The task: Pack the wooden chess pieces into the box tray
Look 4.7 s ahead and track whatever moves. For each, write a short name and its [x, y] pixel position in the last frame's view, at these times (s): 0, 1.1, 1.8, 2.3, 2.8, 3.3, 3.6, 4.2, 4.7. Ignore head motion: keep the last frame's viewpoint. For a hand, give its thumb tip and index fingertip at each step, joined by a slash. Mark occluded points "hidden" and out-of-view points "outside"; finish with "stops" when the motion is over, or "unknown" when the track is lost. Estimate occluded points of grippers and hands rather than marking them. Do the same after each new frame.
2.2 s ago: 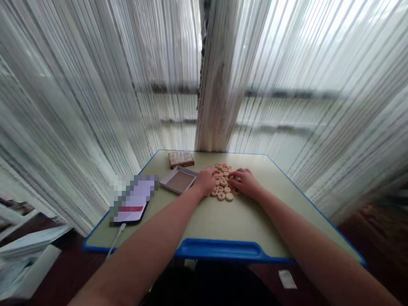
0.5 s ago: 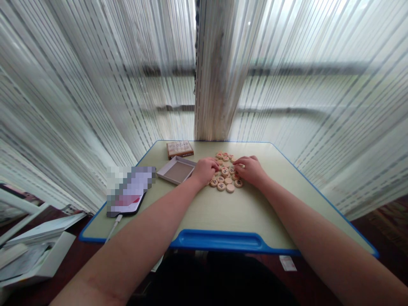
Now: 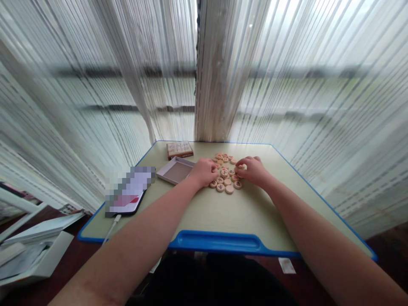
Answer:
left hand: [216, 171]/[217, 171] [210, 183]/[207, 180] [212, 171]/[213, 173] [216, 175]/[218, 171] [218, 175]/[217, 176] [217, 175]/[220, 175] [214, 168]/[215, 166] [213, 171]/[211, 171] [213, 166]/[216, 166]
right hand: [237, 168]/[236, 168] [234, 166]/[230, 164] [227, 172]/[224, 171] [229, 178]/[225, 177] [228, 180]/[231, 179] [233, 174]/[234, 182] [233, 173]/[233, 181] [234, 174]/[230, 174] [229, 190]/[229, 189]

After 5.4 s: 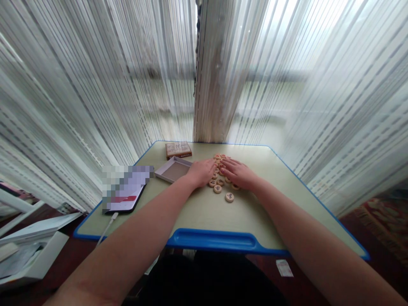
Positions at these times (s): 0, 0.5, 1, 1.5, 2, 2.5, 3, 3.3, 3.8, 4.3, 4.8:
left hand: [216, 165]/[217, 161] [220, 163]/[217, 165] [214, 167]/[216, 167] [210, 165]/[213, 166] [216, 168]/[219, 169] [216, 168]/[219, 167] [216, 167]/[218, 164] [218, 171]/[218, 170] [214, 171]/[219, 171] [223, 177]/[223, 175] [219, 171]/[222, 171]
right hand: [221, 170]/[219, 162] [221, 170]/[219, 165] [232, 165]/[227, 165] [245, 167]/[242, 165] [243, 166]/[236, 165] [227, 170]/[225, 169] [223, 171]/[218, 169] [223, 173]/[222, 172] [233, 171]/[223, 171] [250, 161]/[246, 156] [231, 164]/[230, 160]

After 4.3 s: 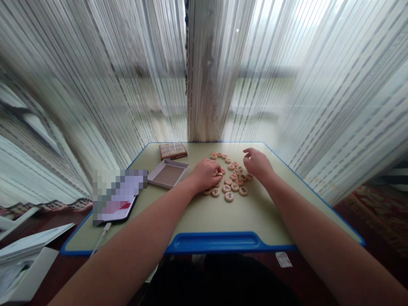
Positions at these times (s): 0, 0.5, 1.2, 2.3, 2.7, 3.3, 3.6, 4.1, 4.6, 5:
round wooden chess piece: hidden hidden hidden hidden hidden hidden hidden hidden [222, 172] [226, 187]
left hand: [221, 176]/[220, 174] [216, 170]/[219, 169] [205, 166]/[210, 165] [207, 168]/[212, 167] [209, 168]/[213, 167] [209, 168]/[213, 168] [209, 169]/[214, 168] [208, 167]/[212, 168] stops
right hand: [247, 158]/[242, 153] [227, 163]/[226, 158] [216, 159]/[210, 156] [218, 160]/[219, 164] unknown

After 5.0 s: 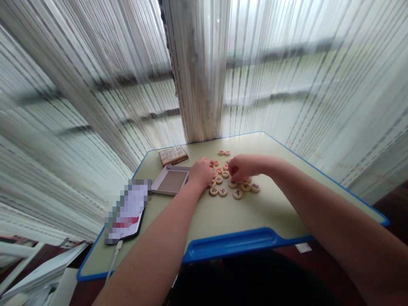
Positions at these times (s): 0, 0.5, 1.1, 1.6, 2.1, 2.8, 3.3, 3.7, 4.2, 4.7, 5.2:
round wooden chess piece: [233, 184] [232, 186] [232, 186] [227, 190] [230, 193] stops
left hand: [209, 167]/[213, 164] [208, 168]/[213, 165] [207, 168]/[212, 162] [208, 168]/[213, 163] [209, 167]/[213, 164] [213, 159]/[216, 154] [208, 158]/[215, 157] [207, 161]/[215, 160] [218, 158]/[219, 165] [219, 158]/[219, 167] [221, 164]/[219, 159]
right hand: [235, 181]/[234, 179] [240, 181]/[237, 178] [243, 175]/[240, 173] [230, 186]/[226, 179] [232, 183]/[226, 180] [238, 157]/[243, 157] [233, 158]/[234, 156] [233, 159]/[236, 156] [231, 155]/[231, 154] [226, 156]/[226, 155] [221, 158]/[221, 156]

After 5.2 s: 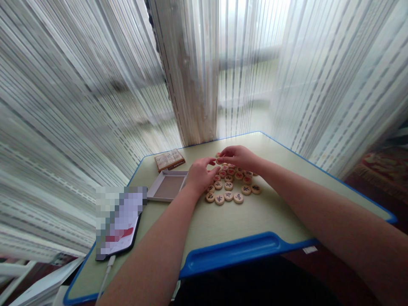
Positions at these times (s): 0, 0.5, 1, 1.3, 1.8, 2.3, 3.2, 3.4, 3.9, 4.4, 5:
shallow white box tray: [168, 187] [168, 187] [168, 187] [168, 187] [168, 187] [168, 188] [174, 189] [174, 188] [175, 188] [180, 193] [186, 191]
left hand: [218, 167]/[217, 162] [215, 162]/[216, 161] [216, 163]/[217, 162] [217, 165]/[217, 160] [200, 163]/[205, 158] [187, 174]/[192, 172] [200, 177]/[204, 177] [199, 180]/[203, 182] [194, 179]/[195, 176] [203, 181]/[201, 179] [205, 181]/[208, 181]
right hand: [218, 160]/[218, 159] [221, 163]/[218, 158] [219, 162]/[219, 159] [219, 163]/[219, 159] [217, 163]/[217, 162] [221, 164]/[219, 165] [212, 176]/[209, 174] [208, 179]/[206, 177] [215, 174]/[213, 171] [220, 171]/[216, 173] [224, 172]/[219, 172]

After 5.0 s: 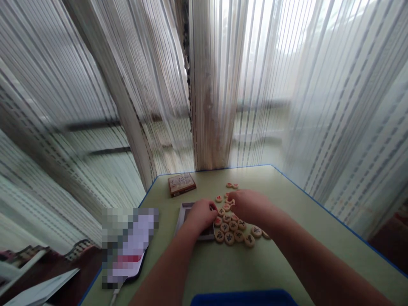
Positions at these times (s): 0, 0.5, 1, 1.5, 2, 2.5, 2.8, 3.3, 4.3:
shallow white box tray: [195, 221] [196, 221] [203, 233] [202, 239] [197, 243] [199, 247] stops
left hand: [214, 212]/[216, 212] [202, 194]/[195, 190] [198, 206]/[194, 210] [201, 214]/[203, 213] [197, 215]/[202, 217] [200, 217]/[206, 218] [199, 215]/[206, 217] [198, 214]/[204, 217] [203, 222]/[206, 220]
right hand: [235, 207]/[229, 205] [216, 222]/[215, 220] [224, 216]/[219, 213] [225, 220]/[220, 214] [235, 197]/[230, 195] [243, 193]/[243, 191] [227, 197]/[224, 197] [225, 197]/[222, 194] [222, 194]/[219, 190]

